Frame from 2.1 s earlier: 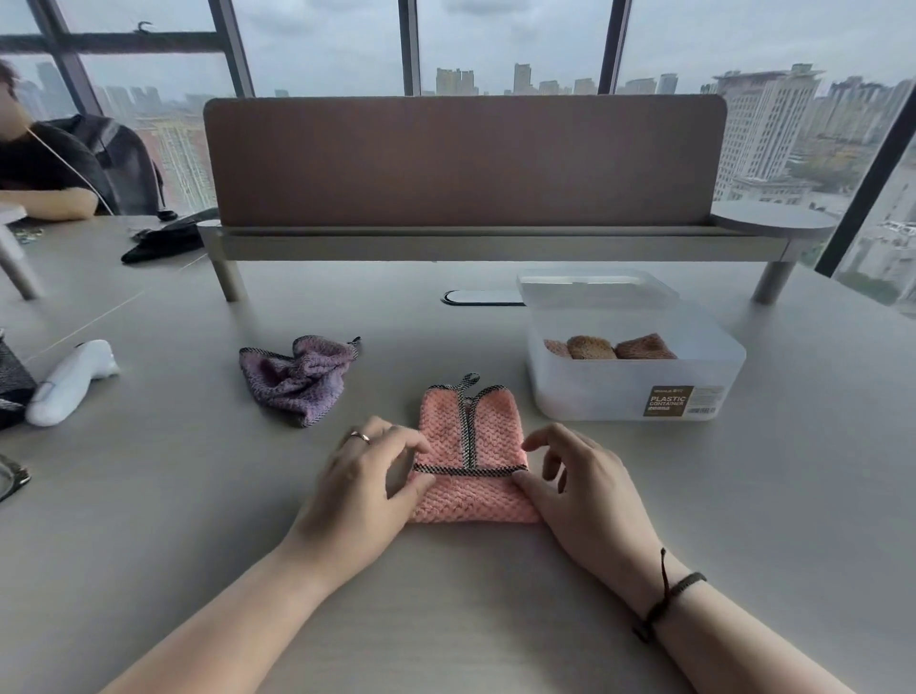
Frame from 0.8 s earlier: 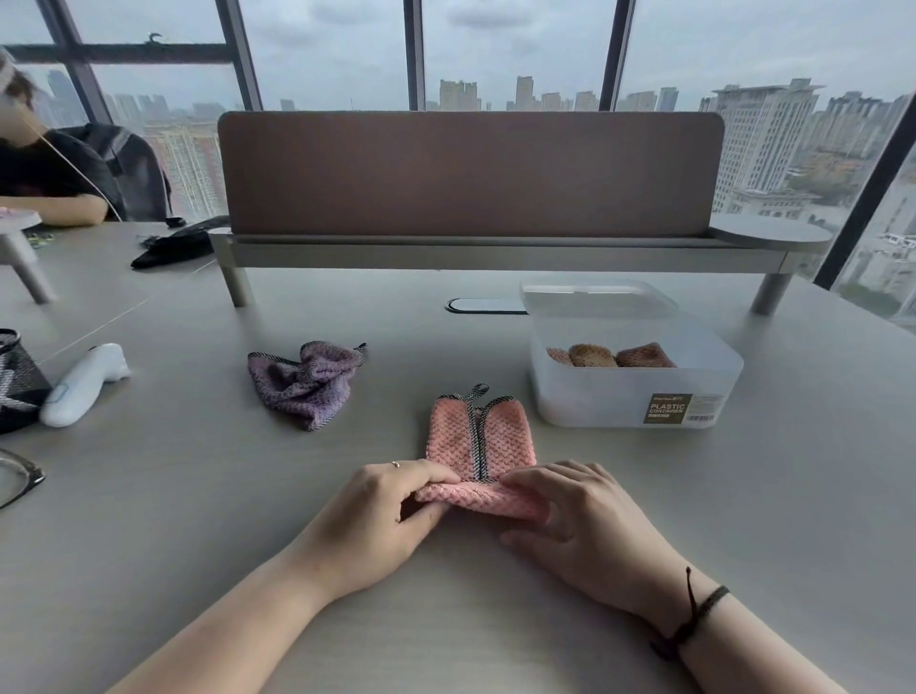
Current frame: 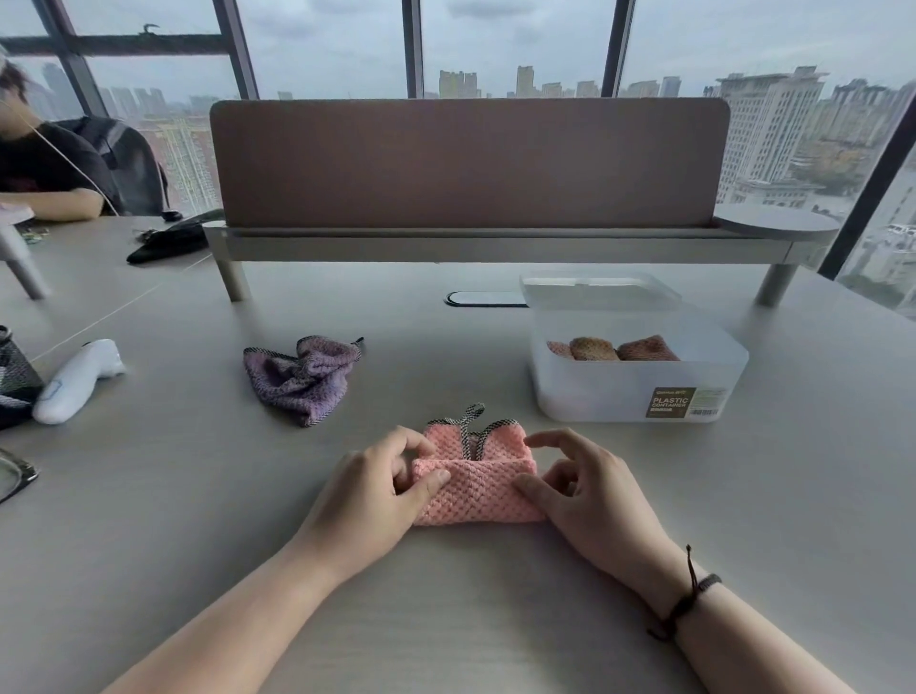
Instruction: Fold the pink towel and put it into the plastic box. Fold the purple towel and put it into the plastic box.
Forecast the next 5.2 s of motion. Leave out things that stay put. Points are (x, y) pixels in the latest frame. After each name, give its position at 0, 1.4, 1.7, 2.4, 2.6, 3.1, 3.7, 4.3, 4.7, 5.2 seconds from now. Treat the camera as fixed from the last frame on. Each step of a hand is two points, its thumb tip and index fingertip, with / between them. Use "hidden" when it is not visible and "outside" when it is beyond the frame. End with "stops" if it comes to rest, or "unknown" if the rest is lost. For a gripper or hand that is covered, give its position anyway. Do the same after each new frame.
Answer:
pink towel: (475, 477) (481, 471) (482, 473) (478, 481) (480, 484) (515, 461) (591, 307) (556, 356) (559, 362) (566, 343)
left hand: (447, 474)/(429, 461) (450, 518)/(477, 465) (443, 488)/(453, 463) (459, 480)/(427, 461) (458, 483)/(426, 472) (499, 429)/(471, 391) (576, 271)/(594, 271) (547, 334)/(551, 330) (543, 341)/(559, 339) (414, 343)/(405, 333)
right hand: (515, 481)/(521, 450) (508, 498)/(481, 467) (514, 506)/(511, 468) (507, 463)/(525, 463) (510, 471)/(534, 474) (538, 498)/(553, 446) (609, 318)/(606, 312) (569, 352)/(571, 366) (555, 362)/(565, 372) (475, 343)/(487, 347)

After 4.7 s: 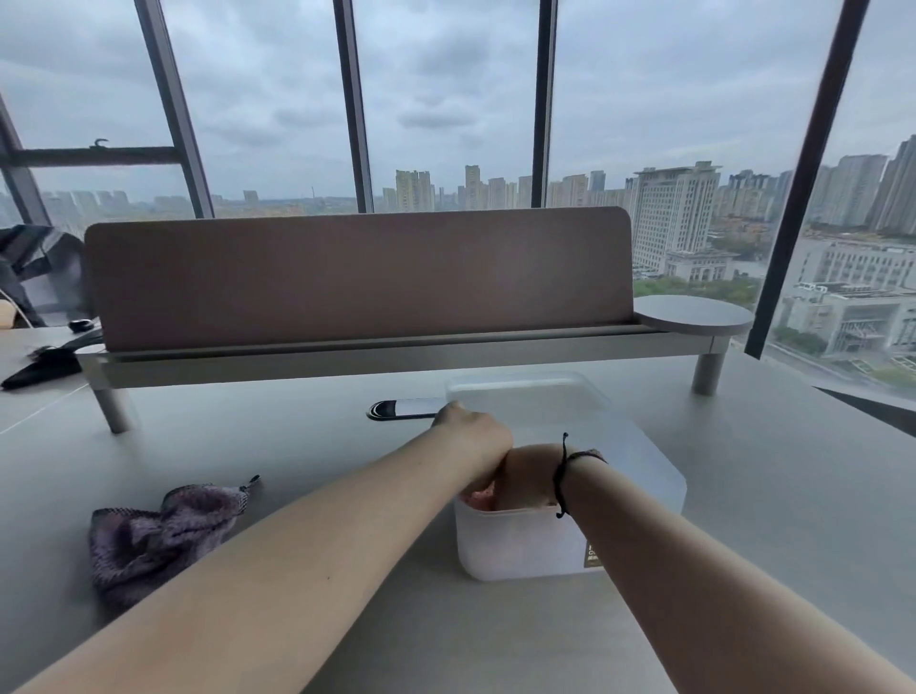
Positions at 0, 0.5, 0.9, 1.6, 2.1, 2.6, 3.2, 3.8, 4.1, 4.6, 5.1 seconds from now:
pink towel: (482, 498) (485, 478) stops
purple towel: (160, 537) (160, 537) (234, 548) outside outside (329, 679) outside outside outside outside outside
left hand: (463, 472)/(481, 469) (300, 495)/(293, 480) (227, 596)/(240, 566) (312, 649)/(326, 605) (273, 630)/(214, 687) (255, 629)/(247, 611) unknown
right hand: (477, 499)/(493, 507) (350, 517)/(372, 514) (276, 661)/(298, 580) (356, 655)/(341, 627) (403, 587)/(392, 567) (442, 552)/(445, 552) outside/(689, 580) (515, 616)/(502, 612) (507, 602)/(505, 586) (497, 693)/(509, 691) (495, 688)/(495, 686)

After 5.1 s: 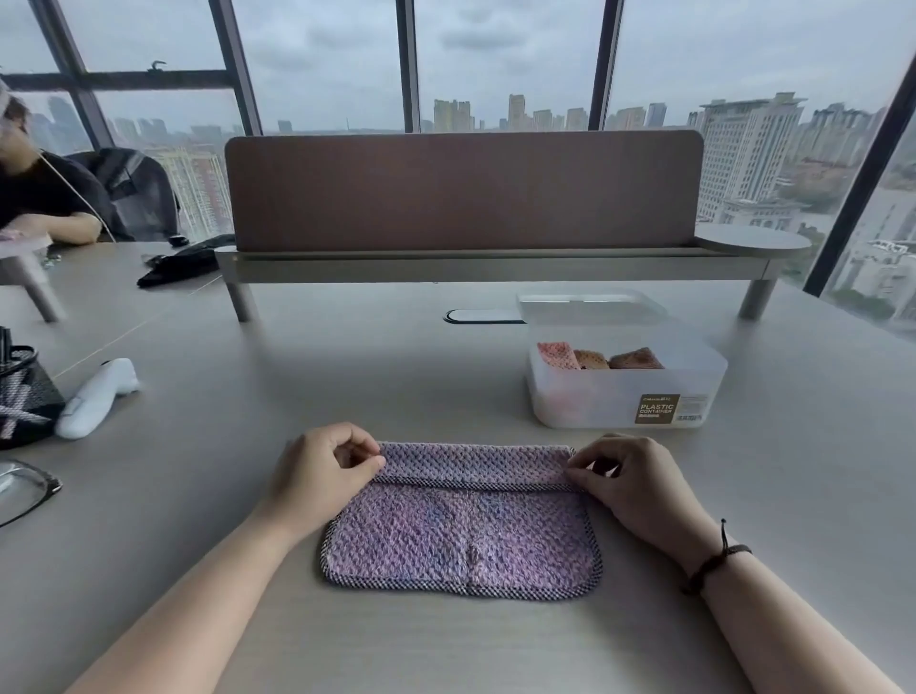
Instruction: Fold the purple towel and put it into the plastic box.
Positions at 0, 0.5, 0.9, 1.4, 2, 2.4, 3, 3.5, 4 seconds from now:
purple towel: (464, 518) (469, 517) (468, 512) (475, 506) (477, 494) (482, 485) (468, 477) (470, 479) (433, 529)
left hand: (383, 464)/(378, 458) (448, 523)/(443, 443) (462, 539)/(455, 445) (468, 535)/(467, 460) (475, 533)/(463, 534) (478, 559)/(481, 489) (387, 480)/(390, 460) (392, 495)/(390, 472) (443, 507)/(421, 530)
right hand: (568, 479)/(570, 474) (558, 448)/(560, 441) (490, 508)/(482, 444) (508, 523)/(515, 494) (490, 602)/(509, 547) (517, 512)/(539, 520) (570, 489)/(569, 476) (570, 476)/(573, 472) (432, 522)/(449, 472)

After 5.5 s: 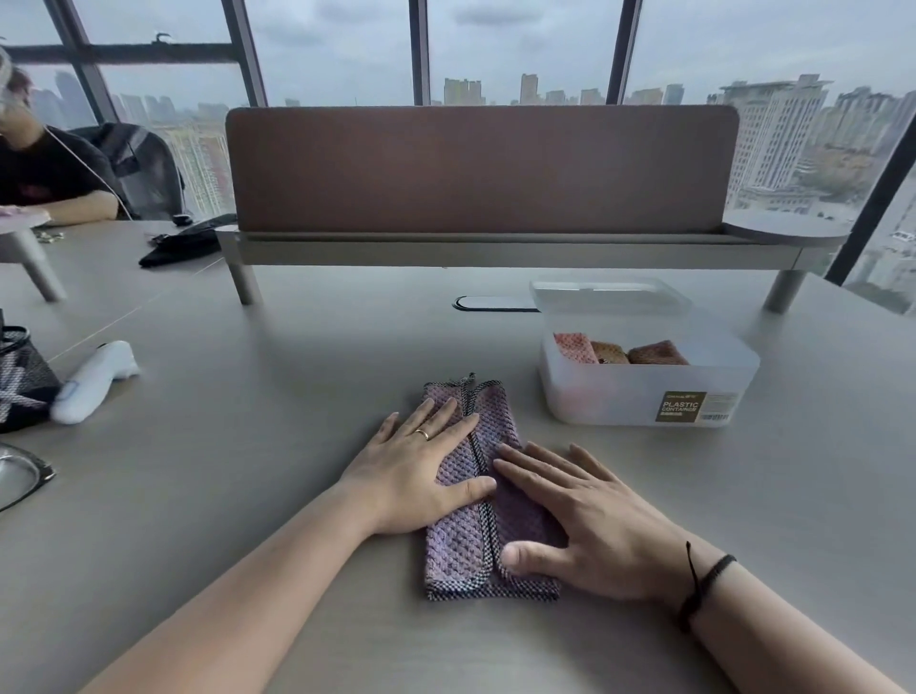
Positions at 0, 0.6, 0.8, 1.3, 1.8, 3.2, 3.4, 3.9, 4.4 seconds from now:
purple towel: (479, 489) (482, 490) (480, 492) (479, 466) (476, 459) (477, 455) (479, 450) (480, 448) (479, 469)
left hand: (492, 481)/(478, 408) (475, 562)/(499, 481) (480, 564)/(492, 489) (465, 505)/(434, 514) (455, 478)/(443, 488) (477, 541)/(494, 481) (451, 513)/(477, 481) (453, 479)/(448, 474) (453, 474)/(441, 464)
right hand: (502, 549)/(491, 448) (533, 590)/(507, 547) (522, 565)/(523, 546) (519, 495)/(559, 511) (499, 470)/(538, 490) (512, 500)/(507, 492) (507, 510)/(511, 489) (523, 479)/(527, 476) (508, 470)/(520, 449)

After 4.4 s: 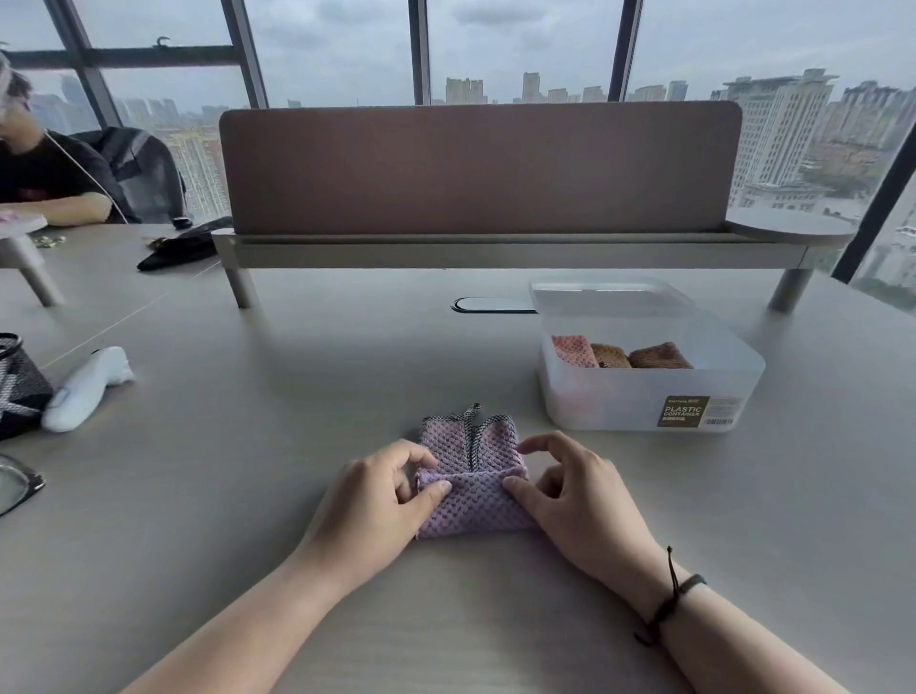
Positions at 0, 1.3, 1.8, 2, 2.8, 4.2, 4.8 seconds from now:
purple towel: (474, 478) (474, 473) (479, 476) (484, 476) (480, 486) (610, 371) (621, 356)
left hand: (448, 483)/(436, 472) (486, 582)/(491, 473) (456, 507)/(462, 477) (449, 489)/(443, 474) (455, 463)/(437, 434) (584, 324)/(589, 324) (615, 324)/(640, 341)
right hand: (504, 479)/(516, 457) (491, 536)/(472, 459) (492, 553)/(489, 474) (515, 504)/(523, 482) (509, 462)/(533, 461) (635, 399)/(637, 383) (651, 350)/(635, 353)

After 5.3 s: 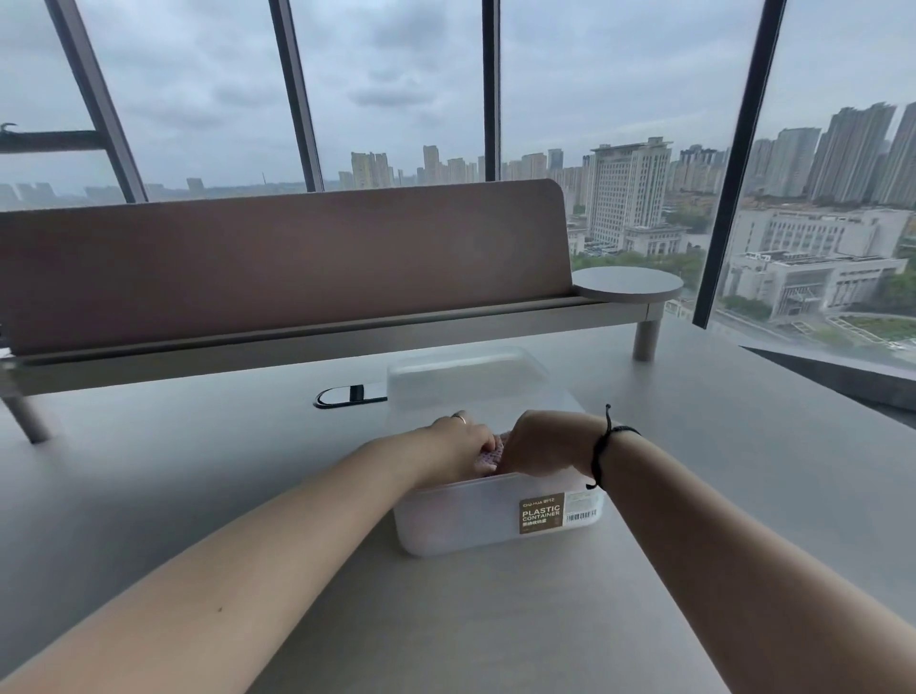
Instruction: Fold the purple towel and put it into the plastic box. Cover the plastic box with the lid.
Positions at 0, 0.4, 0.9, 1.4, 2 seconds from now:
purple towel: (490, 456) (416, 493) (347, 530) (347, 530) hidden
translucent plastic box: (498, 486) (425, 525) (357, 565) (352, 559) (340, 569)
translucent plastic box lid: (467, 384) (467, 384) (467, 384) (355, 393) (361, 490)
left hand: (493, 466)/(488, 461) (421, 507)/(426, 475) (261, 427)/(269, 408) (263, 478)/(293, 475) (185, 460)/(249, 437)

